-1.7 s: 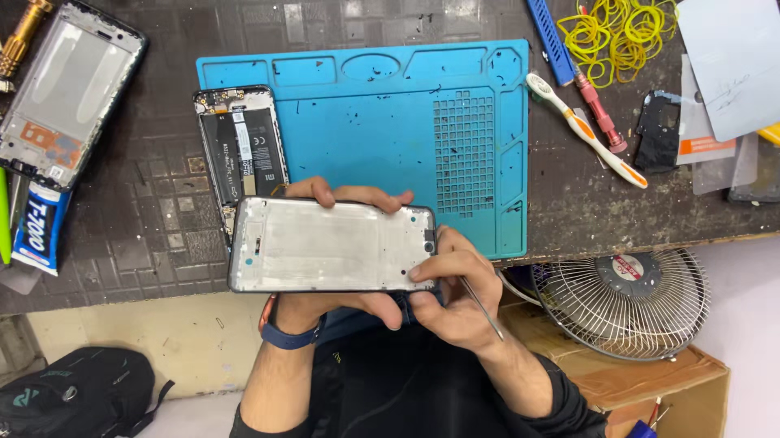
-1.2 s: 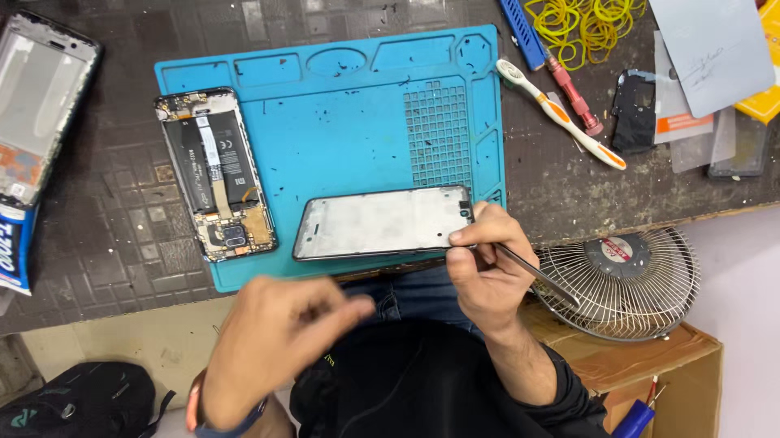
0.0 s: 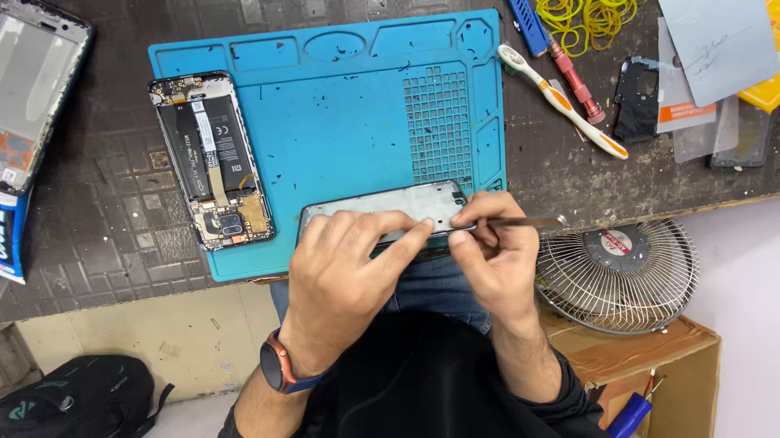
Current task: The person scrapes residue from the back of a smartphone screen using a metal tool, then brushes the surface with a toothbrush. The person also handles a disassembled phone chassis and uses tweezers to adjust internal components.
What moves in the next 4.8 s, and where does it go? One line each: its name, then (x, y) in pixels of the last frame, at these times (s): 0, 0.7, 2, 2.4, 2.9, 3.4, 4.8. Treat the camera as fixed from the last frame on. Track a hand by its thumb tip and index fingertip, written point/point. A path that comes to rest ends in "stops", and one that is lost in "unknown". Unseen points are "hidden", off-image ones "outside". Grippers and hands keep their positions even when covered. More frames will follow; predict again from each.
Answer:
silver phone screen frame: (383, 212) (383, 213) (385, 224) (387, 222) (410, 240) (403, 278) (360, 204)
metal tweezers: (517, 221) (506, 281) (506, 286) (508, 282) (569, 297) (567, 272) (509, 213)
left hand: (404, 243)/(425, 223) (428, 249)/(426, 227) (426, 251)/(422, 233) (425, 250)/(421, 230) (398, 288)/(368, 200) (396, 307)/(387, 270) (366, 209)/(350, 198)
right hand: (451, 233)/(464, 225) (442, 232)/(455, 223) (441, 241)/(451, 224) (441, 239)/(452, 221) (484, 266)/(490, 251) (470, 261)/(487, 206) (468, 197)/(466, 187)

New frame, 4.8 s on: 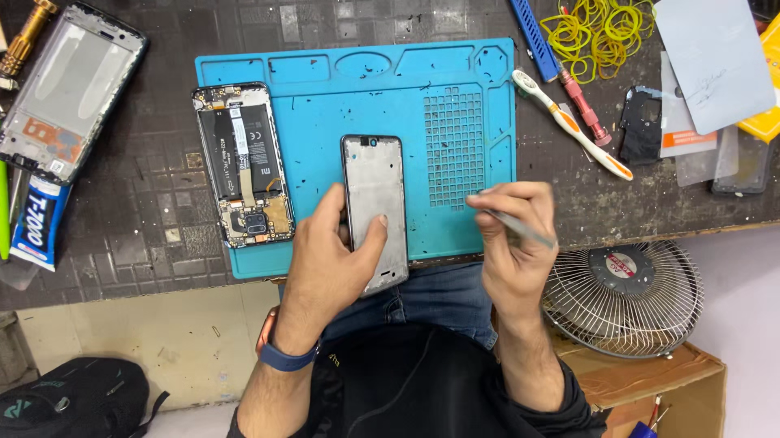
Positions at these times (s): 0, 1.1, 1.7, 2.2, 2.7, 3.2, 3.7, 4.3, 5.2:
silver phone screen frame: (375, 213) (379, 212) (377, 210) (376, 210) (376, 211) (372, 205) (373, 204) (350, 174) (353, 173)
metal tweezers: (517, 225) (440, 179) (444, 200) (449, 220) (466, 227) (458, 254) (465, 260) (505, 244) (482, 196)
left hand: (381, 218)/(366, 208) (384, 216)/(378, 185) (383, 212)/(375, 182) (382, 211)/(374, 177) (381, 213)/(374, 183) (378, 208)/(373, 178) (379, 205)/(371, 172) (375, 195)/(350, 163) (378, 200)/(351, 168)
right hand: (478, 209)/(476, 200) (423, 191)/(427, 184) (422, 200)/(426, 198) (423, 221)/(425, 215) (434, 251)/(439, 239) (424, 269)/(431, 257) (422, 266)/(430, 259) (455, 238)/(460, 229) (441, 203)/(449, 199)

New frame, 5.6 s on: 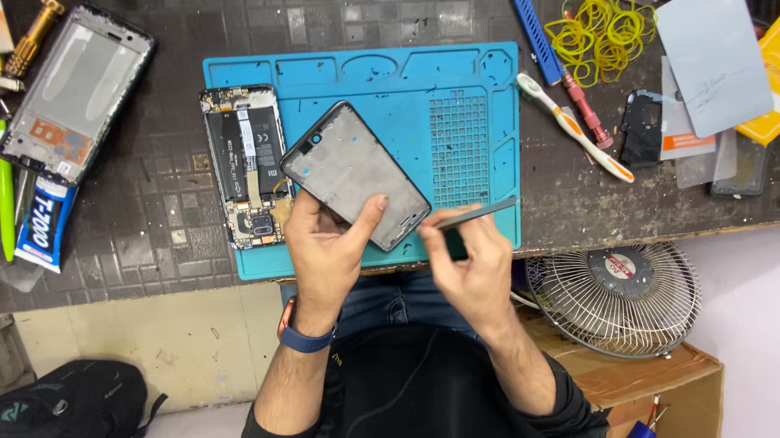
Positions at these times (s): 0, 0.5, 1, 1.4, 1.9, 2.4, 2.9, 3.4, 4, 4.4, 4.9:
silver phone screen frame: (356, 176) (352, 207) (389, 266) (425, 290) (454, 277) (462, 256) (375, 284) (405, 230) (440, 262) (437, 234) (407, 216)
phone chassis with battery: (247, 167) (247, 167) (247, 167) (247, 167) (247, 167) (247, 167) (247, 167) (247, 167) (247, 167) (247, 167) (242, 148)
metal tweezers: (472, 215) (647, 72) (711, 23) stops
white and orange toothbrush: (575, 129) (575, 129) (592, 114) (540, 225) (511, 247) (436, 256) (555, 235) (606, 174) stops
left hand: (378, 202)/(354, 171) (362, 211)/(373, 161) (380, 210)/(408, 169) (402, 235)/(426, 201) (413, 225)/(437, 187) (349, 189)/(433, 155) (309, 219)/(363, 162) (390, 221)/(368, 174) (428, 270)/(418, 216) (325, 231)/(261, 208) (303, 178)/(187, 146)
right hand: (431, 220)/(437, 218) (612, 109)/(633, 114) (568, 114)/(584, 102) (516, 204)/(514, 206) (485, 258)/(477, 241) (431, 277)/(433, 245) (544, 238)/(551, 215) (537, 219)/(557, 188) (478, 238)/(474, 206) (493, 217)/(487, 189) (461, 172)/(433, 148)

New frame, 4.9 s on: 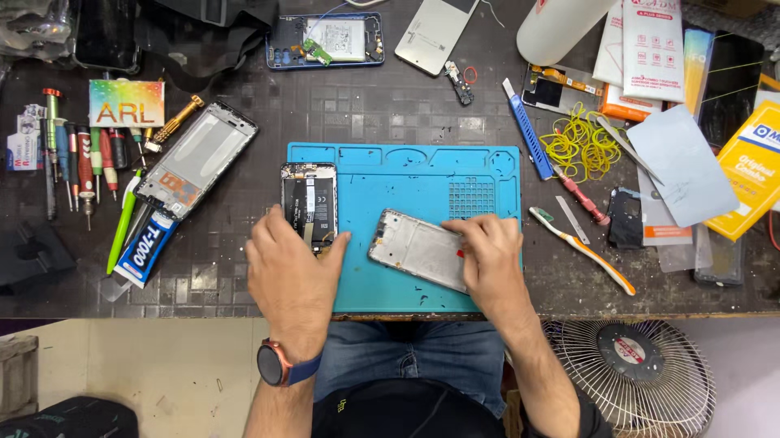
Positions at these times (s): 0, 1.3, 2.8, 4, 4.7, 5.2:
silver phone screen frame: (427, 251) (469, 255) stops
phone chassis with battery: (310, 212) (402, 283) (406, 301) stops
left hand: (348, 238)/(273, 207) (261, 232)/(366, 218) (358, 262)/(416, 243) (370, 260)/(412, 246) (365, 251)/(411, 245) (364, 250)/(409, 244)
right hand: (470, 244)/(448, 223) (456, 267)/(446, 233) (440, 277)/(440, 262) (404, 286)/(405, 269) (409, 273)/(405, 259) (407, 271)/(406, 263)

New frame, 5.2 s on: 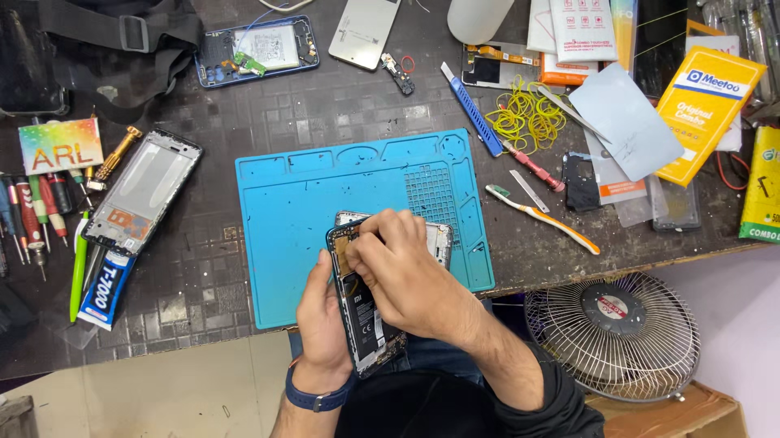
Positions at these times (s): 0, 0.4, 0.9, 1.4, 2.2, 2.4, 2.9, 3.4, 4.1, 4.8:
phone chassis with battery: (367, 302) (362, 298) (364, 296) (361, 303) (373, 320) (373, 321) (370, 322) (376, 331) (389, 343) (391, 342)
metal tweezers: (573, 113) (573, 113) (573, 113) (567, 113) (619, 176) (553, 269) (492, 298) (511, 272) (486, 245) (460, 241)
left hand: (320, 253)/(365, 240) (314, 257)/(367, 242) (312, 249)/(369, 235) (310, 260)/(379, 231) (317, 266)/(386, 226) (317, 267)/(384, 225) (316, 269)/(378, 230) (324, 274)/(393, 239) (337, 282)/(412, 269) (347, 285)/(418, 298)
right hand: (361, 267)/(358, 259) (366, 263)/(363, 258) (370, 265)/(371, 251) (578, 140)/(594, 120) (565, 181)/(588, 173) (494, 262)/(513, 254) (435, 292)/(448, 276) (451, 268)/(468, 250) (433, 263)/(449, 244) (402, 261)/(417, 242)

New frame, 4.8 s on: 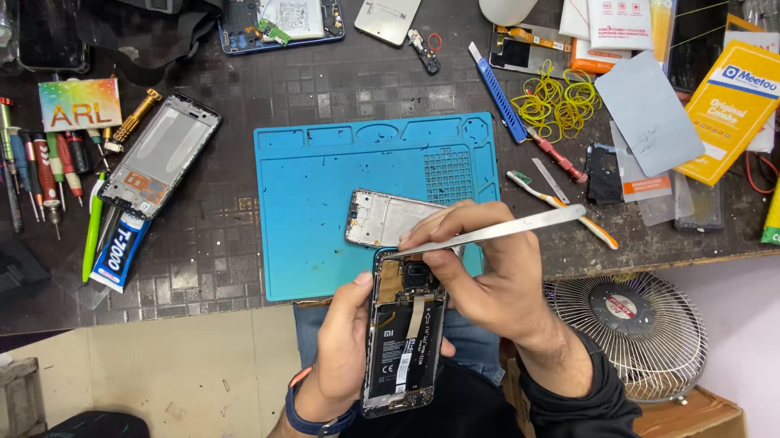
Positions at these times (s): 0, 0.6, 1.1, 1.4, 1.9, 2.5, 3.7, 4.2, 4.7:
phone chassis with battery: (406, 331) (404, 330) (407, 333) (407, 329) (405, 329) (388, 334) (352, 310) (350, 307) (343, 309)
metal tweezers: (490, 232) (449, 227) (348, 174) (344, 168) (358, 119) (529, 146) (527, 200) stops
thin metal blade strip: (550, 180) (550, 180) (550, 180) (550, 180) (550, 180) hidden (548, 179) (566, 174) (510, 221)
left hand: (364, 271)/(436, 288) (363, 267)/(432, 287) (379, 269)/(436, 278) (380, 267)/(435, 274) (370, 267)/(440, 269) (340, 260)/(410, 249) (303, 262)/(350, 244) (312, 259)/(346, 245) (300, 261)/(342, 251)
right hand: (426, 249)/(444, 231) (409, 248)/(415, 226) (376, 235)/(391, 225) (373, 231)/(378, 232) (384, 183)/(378, 198) (516, 186)/(509, 176) (560, 194)/(565, 192) (562, 184)/(576, 186) (503, 224)/(494, 218)

